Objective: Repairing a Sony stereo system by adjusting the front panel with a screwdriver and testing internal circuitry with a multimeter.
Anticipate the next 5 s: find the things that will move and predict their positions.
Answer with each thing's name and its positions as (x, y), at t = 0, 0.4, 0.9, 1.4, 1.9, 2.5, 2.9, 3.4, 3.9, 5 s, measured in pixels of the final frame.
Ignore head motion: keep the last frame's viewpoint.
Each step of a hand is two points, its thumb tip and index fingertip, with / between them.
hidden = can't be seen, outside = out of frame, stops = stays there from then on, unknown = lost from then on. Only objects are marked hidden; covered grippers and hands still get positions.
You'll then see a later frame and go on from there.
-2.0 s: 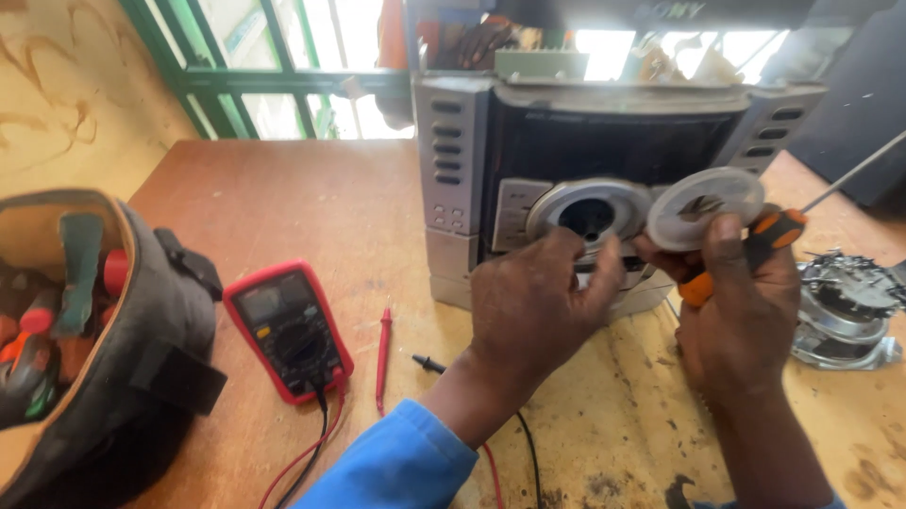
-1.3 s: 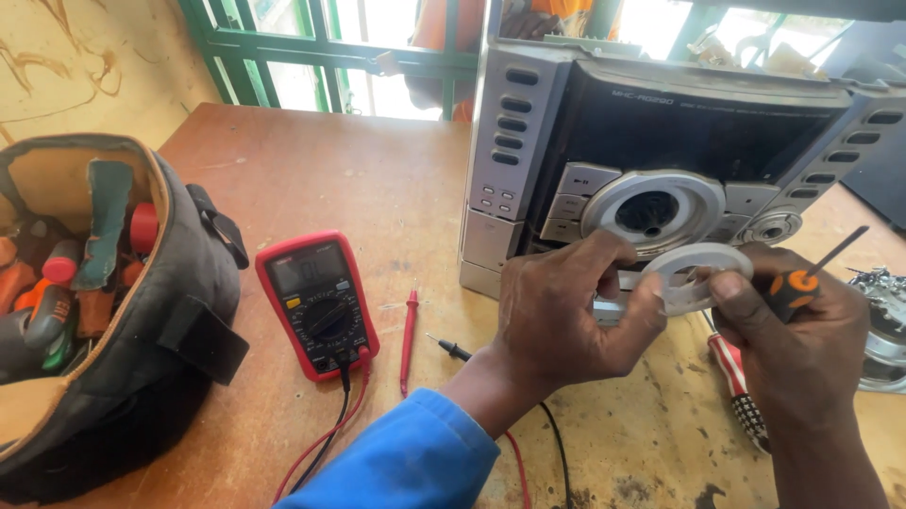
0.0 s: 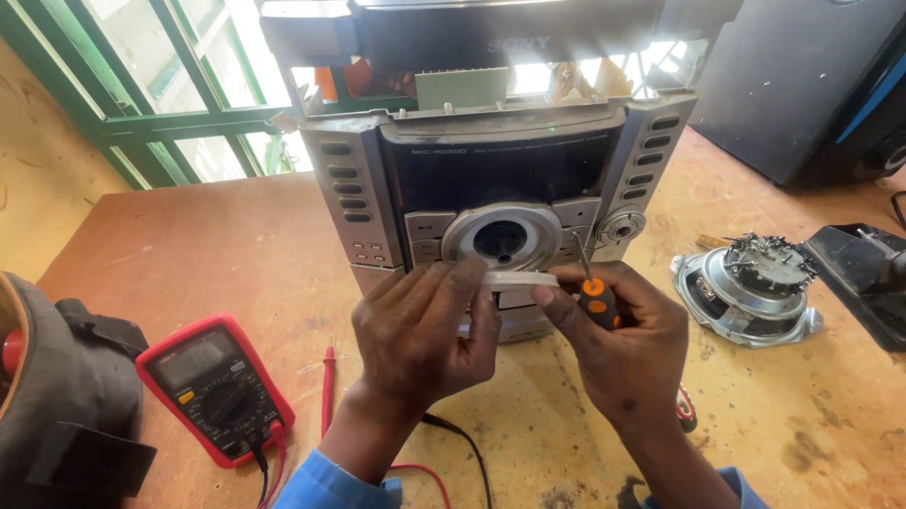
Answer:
silver plastic dial ring: (515, 280) (510, 253) (506, 245) (508, 243) (508, 239) (517, 237) (515, 237) (510, 238) stops
orange and black screwdriver: (596, 297) (589, 268) (593, 256) (583, 256) (581, 255) (585, 263) (586, 258) (580, 259) (578, 257) (567, 261)
left hand: (478, 280)/(485, 270) (476, 250)/(472, 246) (469, 247)/(467, 228) (456, 249)/(465, 240) (461, 249)/(457, 247) (480, 259)/(462, 245) (466, 255)/(457, 248) (448, 243)/(445, 258) (458, 241)/(454, 246) (474, 259)/(486, 241)
right hand: (539, 293)/(557, 275) (532, 261)/(547, 268) (534, 253)/(546, 255) (525, 247)/(544, 260) (529, 245)/(555, 262) (536, 242)/(573, 269) (537, 237)/(578, 261) (537, 237)/(581, 260) (534, 238)/(574, 247) (521, 251)/(562, 252)

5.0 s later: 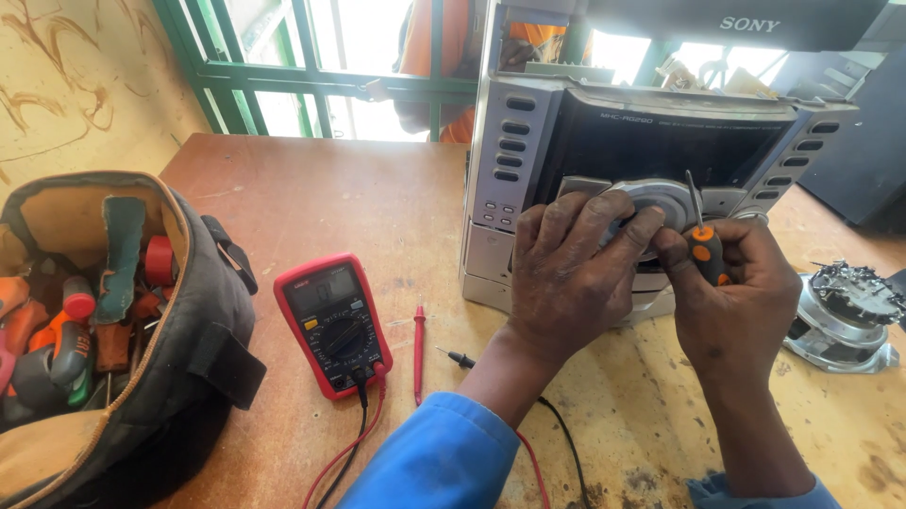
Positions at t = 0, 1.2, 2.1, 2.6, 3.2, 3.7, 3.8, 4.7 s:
orange and black screwdriver: (704, 249) (752, 314) (738, 319) (738, 318) (736, 314) (744, 316) (742, 312) (754, 305)
left hand: (636, 229)/(655, 213) (635, 228)/(658, 211) (629, 228)/(646, 220) (632, 227)/(648, 225) (637, 227)/(646, 223) (630, 231)/(646, 220) (632, 231)/(649, 220) (638, 237)/(563, 164)
right hand: (660, 233)/(693, 241) (745, 320)/(784, 320) (741, 325)/(814, 339) (735, 328)/(801, 340) (750, 312)/(809, 325) (745, 352)/(852, 344) (775, 338)/(841, 345) (801, 319)/(841, 314)

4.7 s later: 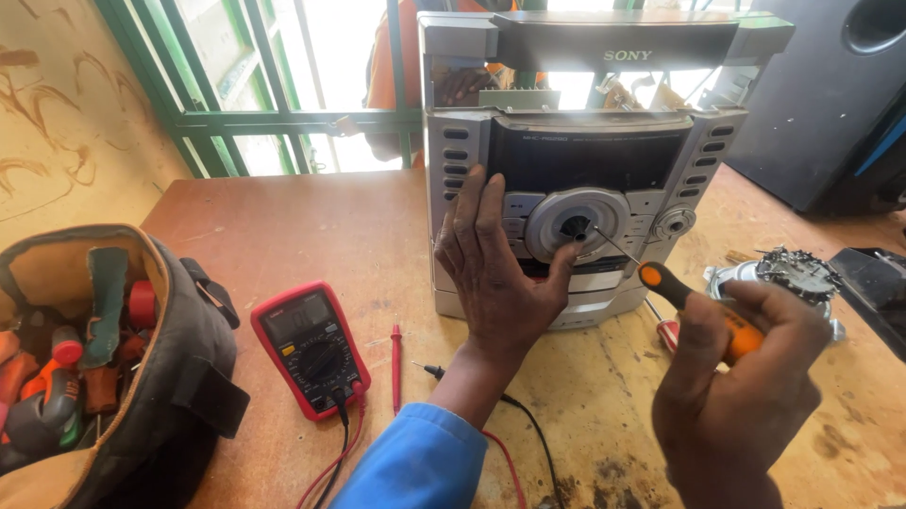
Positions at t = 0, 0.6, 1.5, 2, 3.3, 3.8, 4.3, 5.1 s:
orange and black screwdriver: (671, 290) (654, 304) (656, 300) (663, 295) (648, 299) (651, 296) (653, 302) (862, 256)
left hand: (574, 240)/(498, 182) (573, 240)/(506, 186) (574, 236)/(511, 187) (570, 238)/(509, 186) (570, 239)/(510, 189) (571, 239)/(568, 207) (573, 242)/(563, 206) (751, 306)/(774, 299)
right hand: (702, 298)/(744, 291) (659, 343)/(722, 320) (673, 324)/(724, 321) (719, 296)/(747, 307) (667, 309)/(711, 301) (645, 317)/(721, 296) (649, 310)/(687, 303) (864, 277)/(858, 258)

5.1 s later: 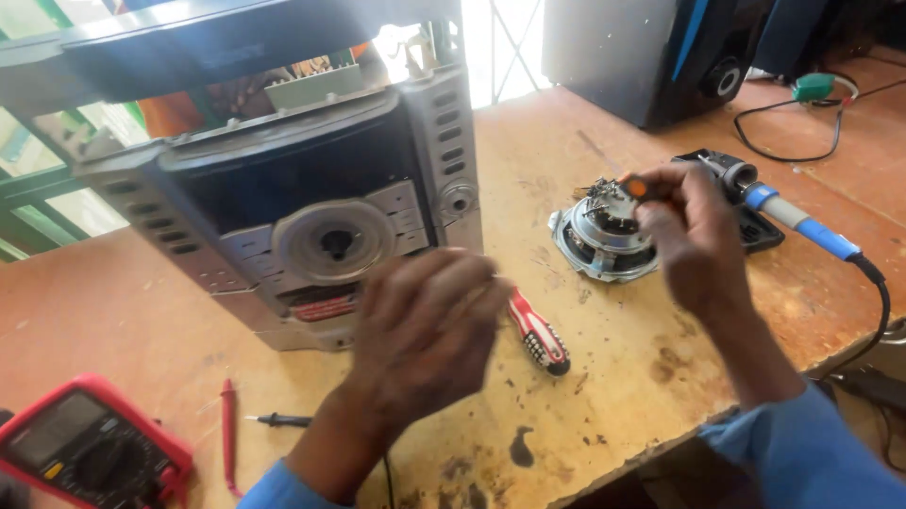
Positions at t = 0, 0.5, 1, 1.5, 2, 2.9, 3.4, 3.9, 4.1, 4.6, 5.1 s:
orange and black screwdriver: (640, 188) (657, 181) (675, 180) (521, 252) (395, 323) (315, 313) (317, 290) (332, 270) (343, 265) (365, 262) (364, 270)
left hand: (493, 295)/(508, 284) (627, 223)/(629, 220) (643, 206)/(637, 202) (469, 279)/(456, 298) (319, 331)/(319, 356) (258, 328)/(252, 324) (249, 317)/(143, 289) (281, 305)/(161, 267) (284, 297)/(169, 268) (304, 284)/(167, 259) (287, 279)/(104, 233)
right hand: (645, 210)/(639, 190) (670, 197)/(653, 187) (681, 197)/(672, 184) (497, 275)/(493, 263) (378, 342)/(369, 321) (300, 283)/(298, 276) (317, 263)/(304, 260) (332, 260)/(319, 247) (316, 266)/(329, 247) (337, 256)/(342, 238) (337, 260)/(336, 240)

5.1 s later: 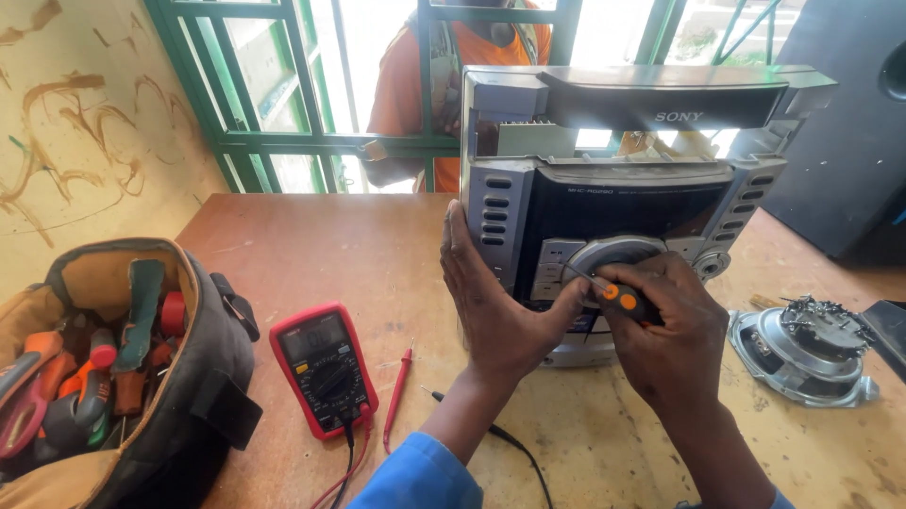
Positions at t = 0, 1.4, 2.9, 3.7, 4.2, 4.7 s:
orange and black screwdriver: (621, 297) (677, 358) (649, 354) stops
right hand: (595, 280)/(606, 264) (668, 359)/(689, 349) (642, 374)/(692, 355) (652, 381)/(710, 331) (663, 373)/(713, 360) (665, 363)/(740, 357)

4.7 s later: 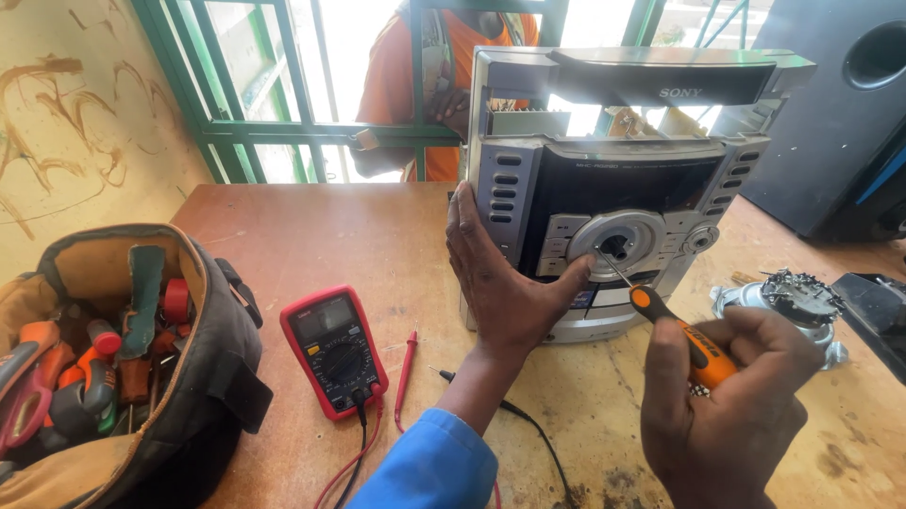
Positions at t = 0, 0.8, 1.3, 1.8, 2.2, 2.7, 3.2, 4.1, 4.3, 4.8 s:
orange and black screwdriver: (660, 317) (656, 315) (649, 314) (656, 316) (654, 316) (650, 316) (652, 313) (646, 314) (651, 313) (818, 282)
right hand: (671, 326)/(740, 316) (668, 321)/(728, 328) (659, 337)/(716, 314) (664, 355)/(723, 333) (654, 356)/(718, 330) (653, 341)/(712, 341) (670, 323)/(720, 331) (658, 330)/(694, 333) (679, 323)/(693, 327) (797, 320)/(839, 288)

